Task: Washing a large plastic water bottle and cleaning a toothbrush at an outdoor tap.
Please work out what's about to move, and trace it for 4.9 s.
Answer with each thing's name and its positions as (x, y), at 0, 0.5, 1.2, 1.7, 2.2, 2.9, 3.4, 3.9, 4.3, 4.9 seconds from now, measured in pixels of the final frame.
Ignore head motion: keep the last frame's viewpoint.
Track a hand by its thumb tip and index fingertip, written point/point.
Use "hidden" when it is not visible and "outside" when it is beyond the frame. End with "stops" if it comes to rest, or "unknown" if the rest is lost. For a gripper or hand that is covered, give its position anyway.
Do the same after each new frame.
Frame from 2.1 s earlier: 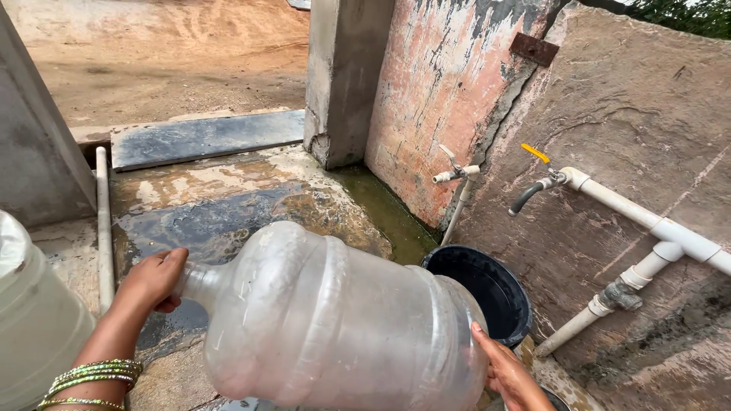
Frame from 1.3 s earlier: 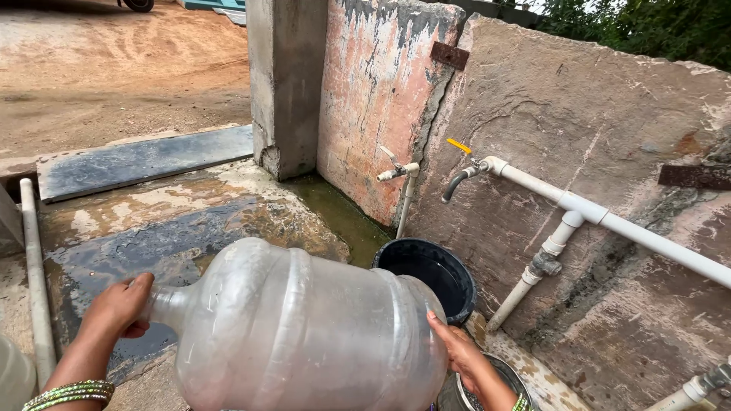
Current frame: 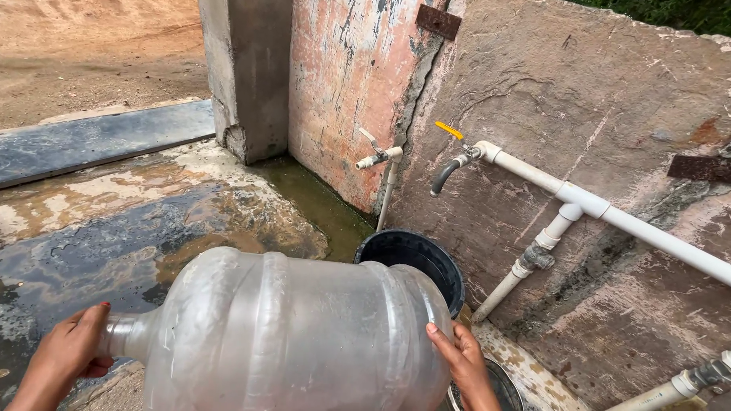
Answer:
large clear plastic water bottle: (291, 336) (271, 267) (293, 328) (274, 300) (260, 281) (184, 325) (161, 323) (243, 343) (241, 310) (291, 336)
right hand: (434, 326)/(435, 325) (450, 321)/(467, 276) (428, 312)/(430, 302) (425, 304)/(420, 284) (419, 306)/(429, 277) (347, 394)/(361, 350) (354, 391)/(362, 380) (267, 365)/(297, 302) (296, 258)/(311, 254) (437, 294)/(432, 309)

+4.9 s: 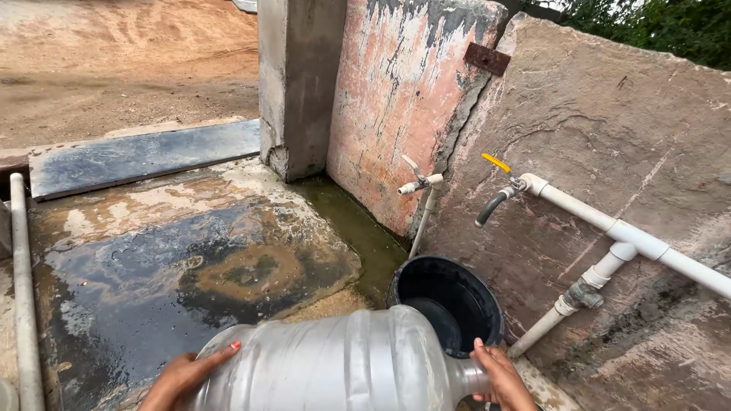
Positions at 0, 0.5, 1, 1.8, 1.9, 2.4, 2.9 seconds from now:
large clear plastic water bottle: (331, 368) (344, 332) (316, 357) (310, 369) (304, 373) stops
left hand: (228, 345)/(199, 358) (199, 295)/(214, 309) (184, 297)/(185, 329) (190, 300)/(184, 319) (191, 301)/(185, 321) stops
right hand: (483, 338)/(476, 352) (504, 365)/(484, 382) (479, 379)/(464, 405) (473, 383)/outside (471, 385)/outside stops

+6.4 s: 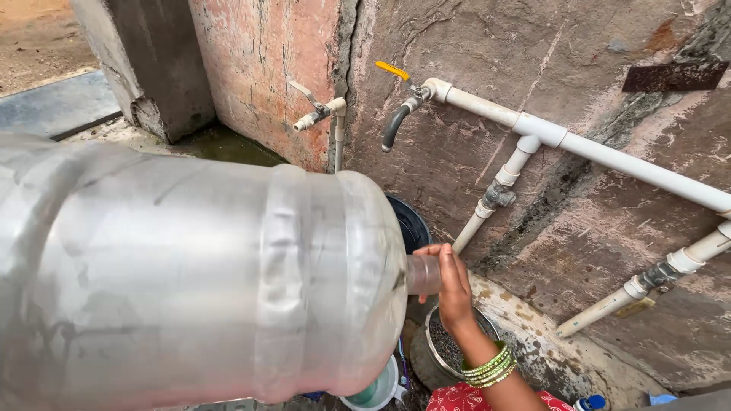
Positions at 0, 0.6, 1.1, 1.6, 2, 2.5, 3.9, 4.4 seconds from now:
large clear plastic water bottle: (200, 280) (176, 299) (224, 360) (204, 356) (204, 359) (223, 358) (222, 367) (223, 367)
right hand: (450, 255)/(421, 256) (419, 268)/(402, 267) (400, 313)/(392, 334) (383, 320)/(377, 334) (382, 321)/(380, 335) (398, 322)/(396, 337) stops

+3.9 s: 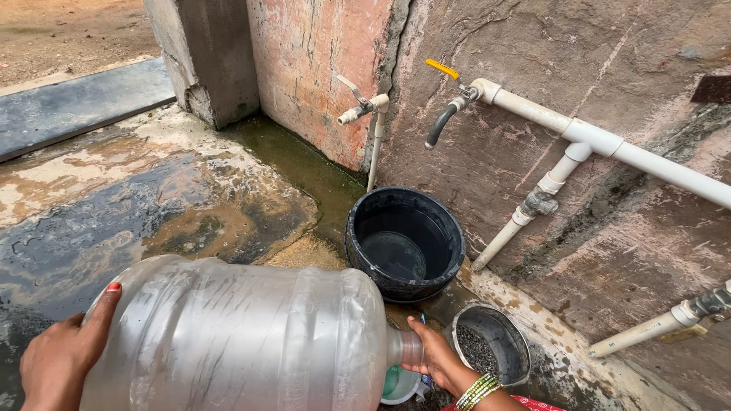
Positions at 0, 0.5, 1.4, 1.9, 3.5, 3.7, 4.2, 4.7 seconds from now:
large clear plastic water bottle: (240, 340) (241, 341) (244, 342) (244, 343) (251, 323) (243, 293) (231, 310) (235, 311)
left hand: (112, 303)/(80, 327) (116, 297)/(87, 321) (122, 295)/(94, 320) (124, 294)/(98, 319) (133, 303)/(79, 324) (104, 302)/(37, 303) (88, 299)/(33, 319) (90, 299)/(47, 305)
right hand: (411, 318)/(407, 335) (412, 318)/(408, 335) (412, 318)/(408, 335) (411, 316)/(407, 330) (404, 318)/(404, 320) (428, 277)/(421, 286) (424, 295)/(414, 306) (430, 289)/(420, 301)

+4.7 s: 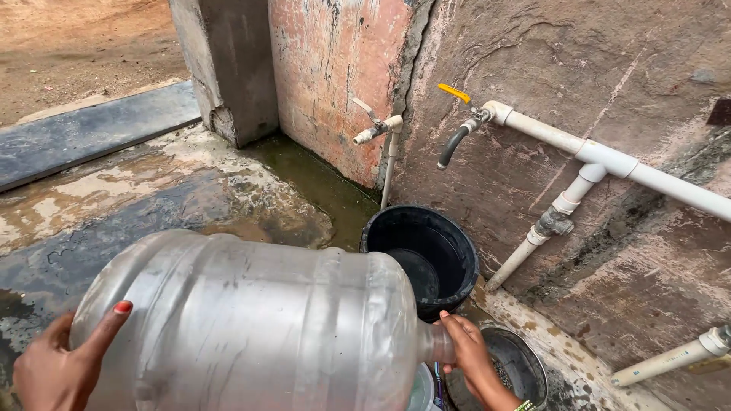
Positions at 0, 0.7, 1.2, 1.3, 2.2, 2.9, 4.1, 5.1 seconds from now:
large clear plastic water bottle: (251, 329) (265, 338) (281, 333) (282, 331) (282, 336) (290, 332) (275, 339) (277, 341)
left hand: (117, 312)/(78, 316) (153, 310)/(90, 322) (176, 323)/(122, 323) (179, 326)/(118, 319) (161, 305)/(111, 317) (182, 351)/(122, 309) (123, 301)/(115, 312) (88, 298)/(111, 312)
right hand: (446, 313)/(436, 325) (438, 321)/(431, 337) (446, 319)/(439, 335) (446, 317)/(443, 335) (445, 325)/(440, 340) (456, 324)/(451, 338) (443, 327)/(440, 342) (447, 328)/(442, 345)

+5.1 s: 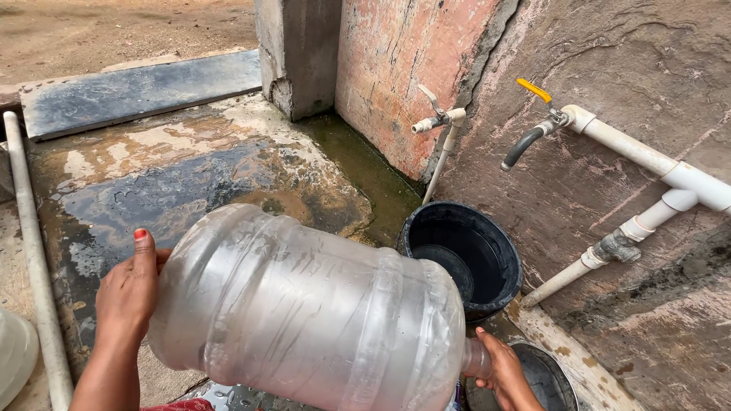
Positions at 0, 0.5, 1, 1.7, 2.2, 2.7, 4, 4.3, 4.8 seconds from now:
large clear plastic water bottle: (311, 311) (310, 310) (324, 318) (316, 313) (309, 243) (286, 268) stops
purple toothbrush: (458, 371) (458, 371) (458, 371) (458, 371) (458, 371) (458, 371) hidden hidden (483, 340)
left hand: (151, 237)/(166, 254) (136, 239)/(157, 250) (234, 257)/(191, 264) (196, 250)/(182, 271) (177, 227)/(194, 206) (246, 262)/(229, 240) (404, 263)/(402, 266) (441, 257)/(436, 247) (351, 187)/(337, 145)
right hand: (482, 330)/(472, 346) (482, 328)/(477, 342) (473, 328)/(467, 346) (511, 315)/(492, 324) (350, 176)/(355, 180) (371, 241)/(356, 237) (448, 365)/(452, 363) (445, 363)/(447, 364) (474, 325)/(480, 319)

